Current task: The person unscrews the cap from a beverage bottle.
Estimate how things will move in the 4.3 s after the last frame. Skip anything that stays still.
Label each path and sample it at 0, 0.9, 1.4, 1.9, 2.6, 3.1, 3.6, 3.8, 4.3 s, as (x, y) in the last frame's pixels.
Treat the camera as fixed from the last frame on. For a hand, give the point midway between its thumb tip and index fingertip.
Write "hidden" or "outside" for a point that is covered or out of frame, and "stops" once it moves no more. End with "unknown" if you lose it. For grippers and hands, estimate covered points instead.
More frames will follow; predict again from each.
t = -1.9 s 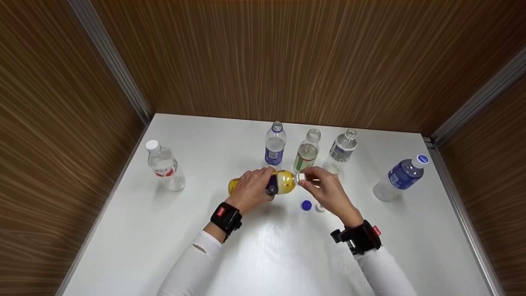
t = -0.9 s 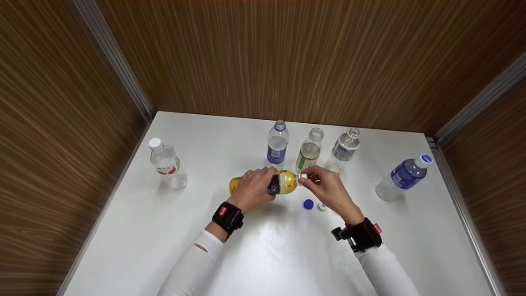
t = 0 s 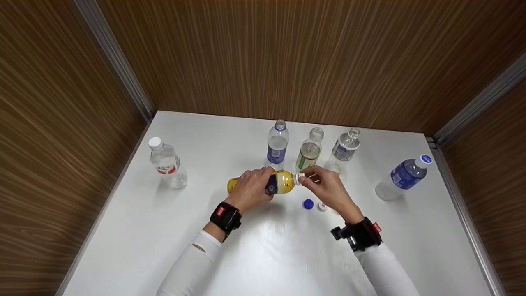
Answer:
yellow bottle with dark label: (262, 183) (263, 184) (263, 185) (259, 181) (255, 177) (254, 177) (253, 177) (252, 177) (248, 170)
white cap of yellow bottle: (301, 178) (301, 178) (303, 179) (305, 182) (296, 194) (292, 199) (290, 200) (290, 201) hidden
left hand: (278, 183) (278, 183) (278, 184) (271, 180) (268, 174) (266, 174) (265, 174) (264, 173) (261, 167)
right hand: (305, 175) (304, 175) (304, 177) (305, 181) (297, 193) (296, 199) stops

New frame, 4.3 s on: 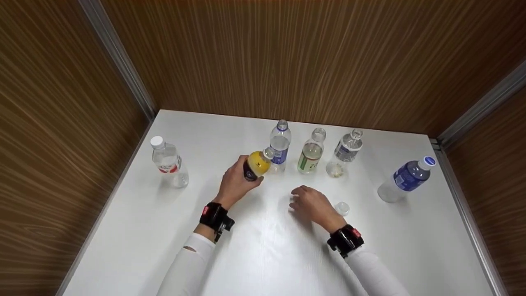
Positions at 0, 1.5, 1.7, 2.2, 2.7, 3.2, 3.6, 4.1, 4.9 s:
yellow bottle with dark label: (250, 170) (250, 148) stops
clear bottle with red and white label: (169, 164) (169, 164) (169, 164) (169, 164) (169, 164) (169, 164) (169, 164) (169, 163) (187, 162)
white cap of red-label bottle: (157, 141) (157, 141) (157, 141) (157, 141) (157, 141) (157, 141) (157, 141) (156, 142) (185, 139)
left hand: (262, 167) (254, 141) (255, 142) (248, 147) (231, 145) (187, 141) (167, 145) (170, 152) (196, 150)
right hand: (296, 197) (307, 191) (307, 191) (305, 191) stops

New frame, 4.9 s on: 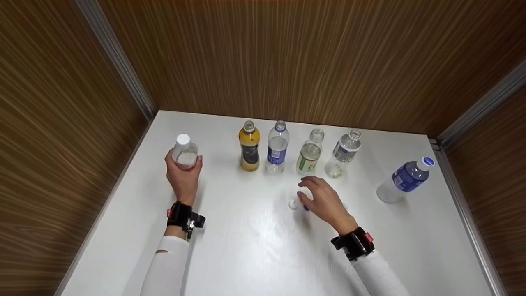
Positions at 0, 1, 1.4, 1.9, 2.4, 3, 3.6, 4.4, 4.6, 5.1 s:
clear bottle with red and white label: (185, 163) (244, 179) (255, 182) (261, 186) (261, 186) (263, 187) (265, 183) stops
white cap of red-label bottle: (183, 140) (269, 163) (282, 169) (292, 174) (293, 175) (297, 176) (299, 173) (301, 176) stops
left hand: (194, 151) (254, 171) (264, 175) (273, 180) (273, 182) (280, 185) (279, 179) (281, 184) (282, 185) (280, 180)
right hand: (303, 187) (298, 169) (294, 165) (296, 169) (293, 172) (299, 174) (303, 169) (303, 175) (303, 175) (307, 171)

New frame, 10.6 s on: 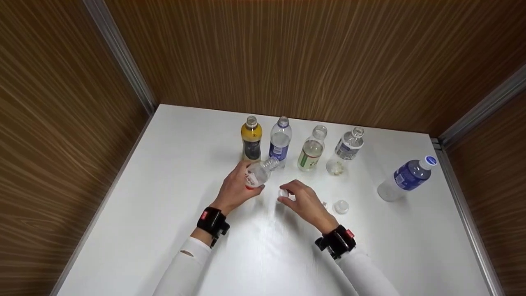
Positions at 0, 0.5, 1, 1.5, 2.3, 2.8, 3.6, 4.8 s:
clear bottle with red and white label: (249, 179) (248, 180) (243, 174) (221, 163) (217, 142) (223, 141) stops
left hand: (263, 173) (260, 173) (255, 168) (232, 153) (225, 130) (230, 132) (227, 138) (221, 159)
right hand: (284, 192) (279, 197) (279, 201) (294, 182) (318, 186) (323, 187) (349, 179) (427, 160)

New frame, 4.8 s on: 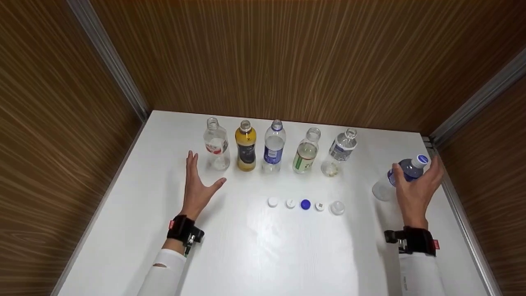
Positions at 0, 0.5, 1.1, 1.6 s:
large capped bottle with blue label: (400, 178) (400, 178) (401, 177) (382, 173)
left hand: (216, 164) (217, 167) (219, 163) (232, 164)
right hand: (419, 159) (413, 164) (418, 164) (400, 162)

